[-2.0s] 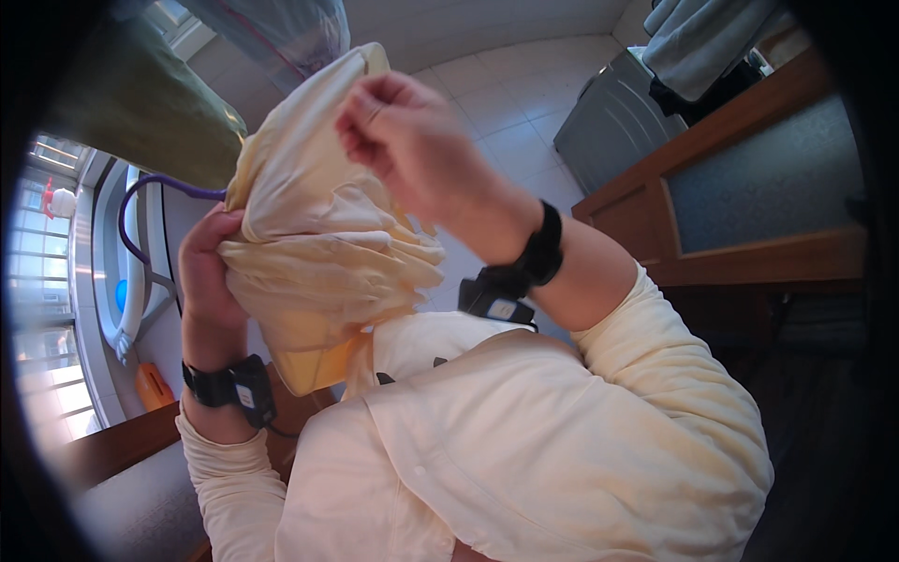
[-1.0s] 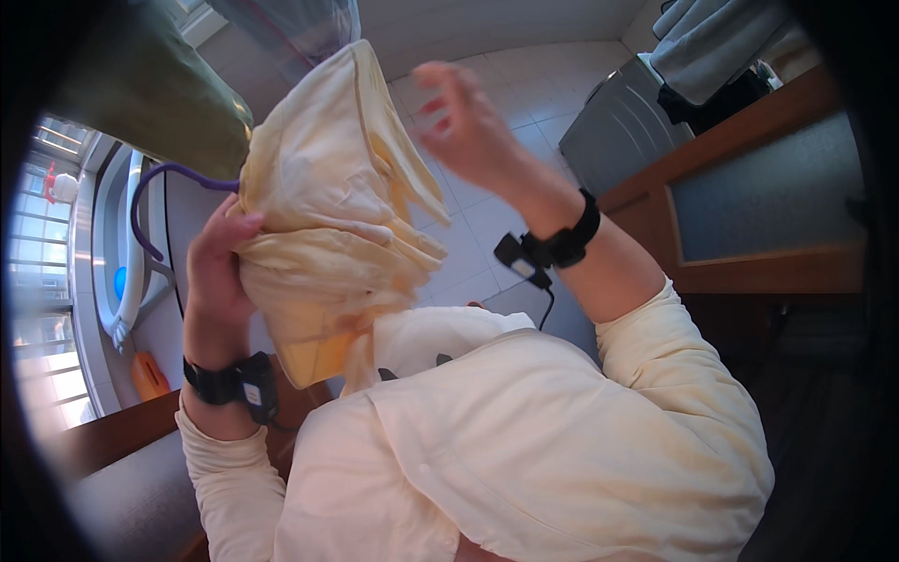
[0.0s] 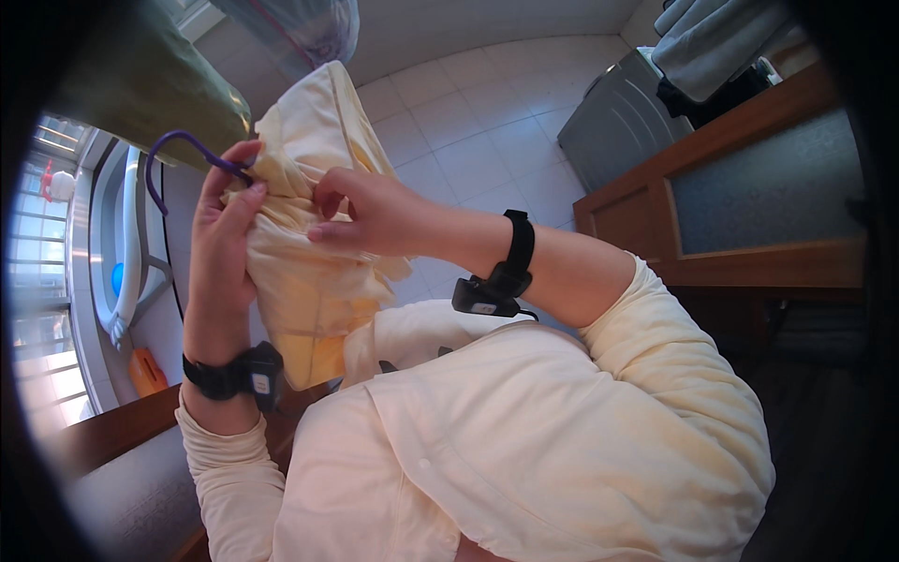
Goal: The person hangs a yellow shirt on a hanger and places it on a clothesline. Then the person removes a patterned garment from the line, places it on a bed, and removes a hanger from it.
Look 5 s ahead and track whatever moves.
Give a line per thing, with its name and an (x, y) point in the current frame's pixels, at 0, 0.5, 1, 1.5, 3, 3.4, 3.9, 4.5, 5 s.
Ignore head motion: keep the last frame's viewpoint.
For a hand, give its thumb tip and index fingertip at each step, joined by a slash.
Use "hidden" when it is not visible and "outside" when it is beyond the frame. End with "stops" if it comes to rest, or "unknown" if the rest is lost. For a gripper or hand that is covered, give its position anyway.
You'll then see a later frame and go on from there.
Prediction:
yellow shirt: (312, 239) (313, 234) (314, 262) (328, 248) (322, 259) (310, 241) (291, 197) (299, 222) (315, 200)
purple hanger: (236, 170) (228, 174) (239, 183) (249, 193) (242, 211) (227, 203) (159, 207) (171, 191) (177, 126)
left hand: (260, 187)/(260, 145) (253, 190)/(252, 160) (267, 191)/(261, 171) (276, 191)/(271, 175) (284, 204)/(276, 180) (258, 199)/(254, 168) (181, 202)/(179, 169) (204, 185)/(204, 145) (176, 210)/(160, 167)
right hand: (317, 234)/(323, 208) (328, 227)/(322, 215) (302, 253)/(292, 241) (341, 223)/(331, 219) (306, 227)/(313, 219) (313, 230)/(320, 212) (307, 257)/(302, 239) (333, 178)/(332, 172) (387, 40)/(389, 26)

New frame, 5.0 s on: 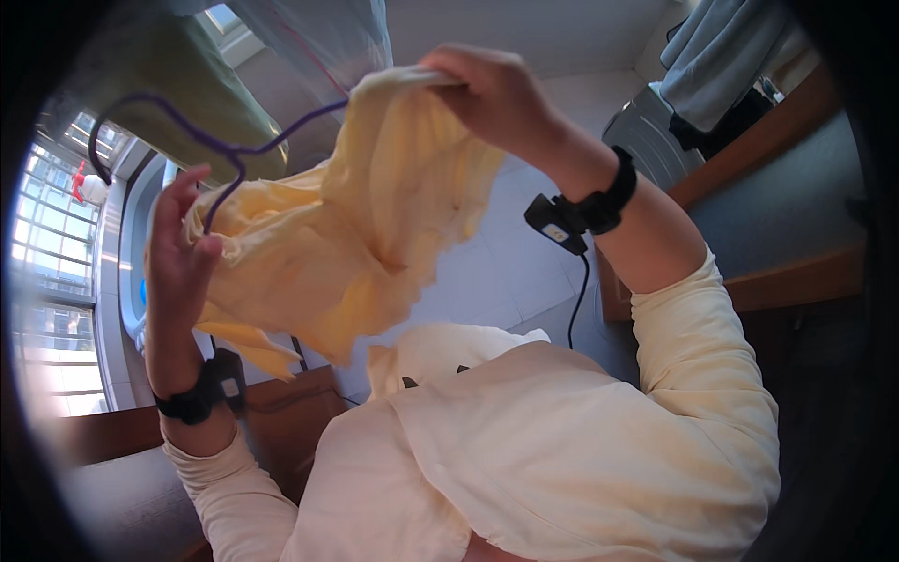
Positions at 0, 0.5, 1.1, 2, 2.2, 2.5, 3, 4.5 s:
yellow shirt: (358, 232) (382, 213) (392, 234) (466, 239) (464, 242) (502, 225) (499, 172) (431, 213)
purple hanger: (236, 152) (256, 50) (275, 11) outside (422, 52) hidden (523, 1) (331, 174)
left hand: (229, 228)/(216, 186) (196, 195)/(190, 163) (169, 179)/(162, 146) (254, 138)/(247, 135) (311, 157)/(303, 154) (198, 125)/(191, 86) (303, 226)/(305, 218) (306, 11)/(343, 29)
right hand: (422, 93)/(423, 80) (495, 27)/(489, 1) (575, 70)/(574, 56) (682, 58)/(695, 66) (656, 78)/(666, 84) (755, 48)/(746, 26) unknown

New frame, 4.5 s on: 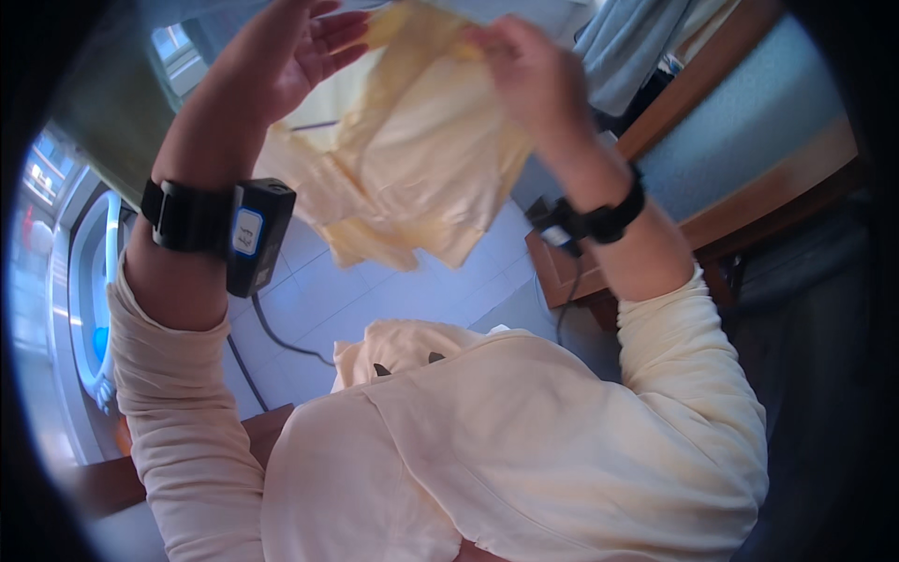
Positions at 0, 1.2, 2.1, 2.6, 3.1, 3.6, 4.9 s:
yellow shirt: (407, 155) (206, 256) (433, 189) (451, 42) outside outside hidden
purple hanger: (316, 126) (105, 107) (391, 53) outside outside outside hidden
left hand: outside/(337, 5) (87, 120)/(90, 127) (420, 58)/(412, 52) outside outside (314, 70)/(304, 47) unknown
right hand: (478, 38)/(486, 40) (502, 231)/(497, 233) (479, 148)/(491, 145) outside outside outside unknown

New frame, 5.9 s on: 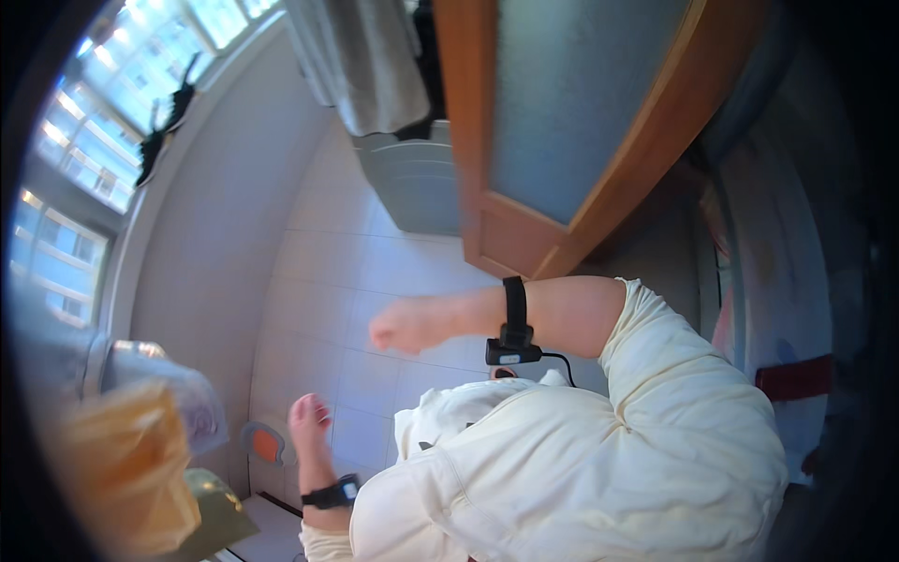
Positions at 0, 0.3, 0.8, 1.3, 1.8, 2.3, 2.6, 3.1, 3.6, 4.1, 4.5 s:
dark red pants: (794, 379) (794, 379) (794, 379) (794, 379) (800, 385) (782, 366) (770, 371) (726, 409) (641, 484) (694, 420) (716, 382)
left hand: (294, 414)/(300, 412) (370, 271)/(366, 293) (601, 279)/(598, 287) (797, 347)/(790, 347) (831, 380)/(824, 377) (726, 397)/(717, 386) (788, 388)/(780, 379) (768, 432)/(783, 418) (699, 498)/(702, 479) (670, 457)/(667, 452) (652, 498)/(649, 491)
right hand: (381, 356)/(381, 354) (458, 259)/(466, 271) (686, 369)/(678, 373) (732, 464)/(725, 466) (764, 464)/(756, 467) (833, 388)/(830, 374) (807, 398)/(798, 391) (806, 426)/(805, 378) (726, 498)/(720, 479) (789, 407)/(791, 404) (787, 409)/(785, 404)

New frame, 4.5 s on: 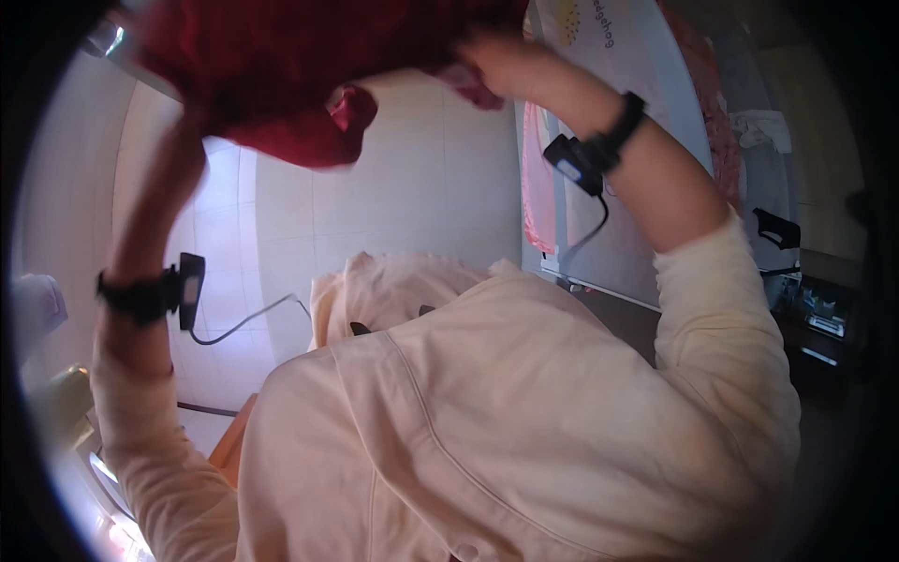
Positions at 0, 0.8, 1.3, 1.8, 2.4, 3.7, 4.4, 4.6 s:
dark red pants: (309, 63) (205, 148) (95, 239) (50, 290) hidden (37, 291) hidden hidden
left hand: (166, 191)/(169, 184) (70, 215)/(73, 187) (27, 287)/(32, 277) (28, 297)/(29, 292) (43, 344)/(44, 340) unknown
right hand: (459, 51)/(450, 47) (240, 33)/(230, 38) (64, 132)/(66, 144) unknown

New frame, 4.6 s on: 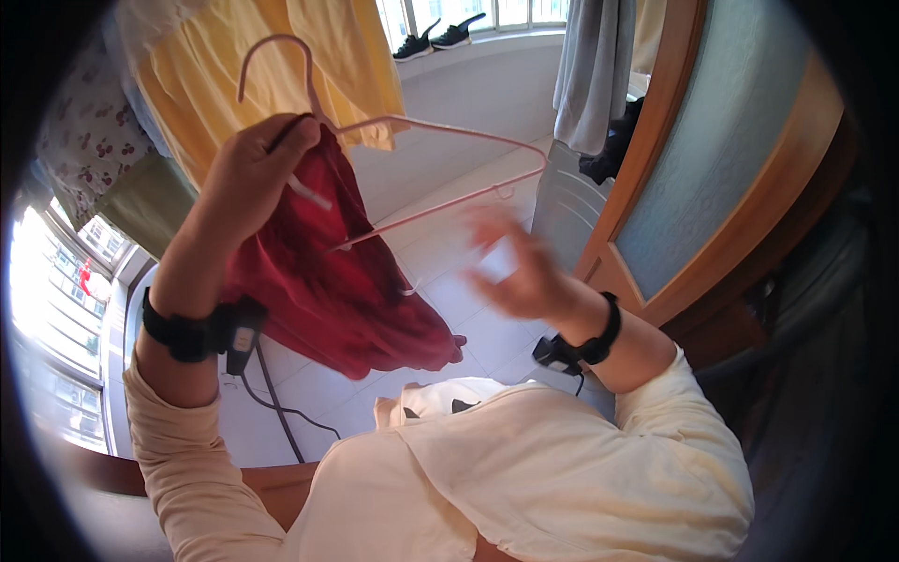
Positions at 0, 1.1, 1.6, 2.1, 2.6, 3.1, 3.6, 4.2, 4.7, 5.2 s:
dark red pants: (330, 274) (411, 253) (428, 257) (406, 227) (311, 25) outside (179, 12) stops
pink hanger: (365, 140) (331, 110) (324, 101) (233, 85) hidden hidden hidden hidden hidden hidden
cherry-print cloth with green trim: (105, 155) (105, 155) (105, 155) (105, 155) (105, 155) (105, 155) (105, 155) (69, 153) (61, 158) (61, 147)
left hand: (311, 126)/(315, 133) (241, 204)/(260, 211) (242, 206)/(256, 221) (178, 194)/(201, 197) (183, 306)/(192, 300) (157, 377)/(163, 371) (89, 222)/(57, 230) (80, 193)/(69, 188) (107, 162)/(114, 152) (84, 151)/(83, 149)
right hand: (467, 275)/(468, 220) (502, 117)/(497, 96) (547, 109)/(537, 95) (583, 69)/(559, 82) unknown

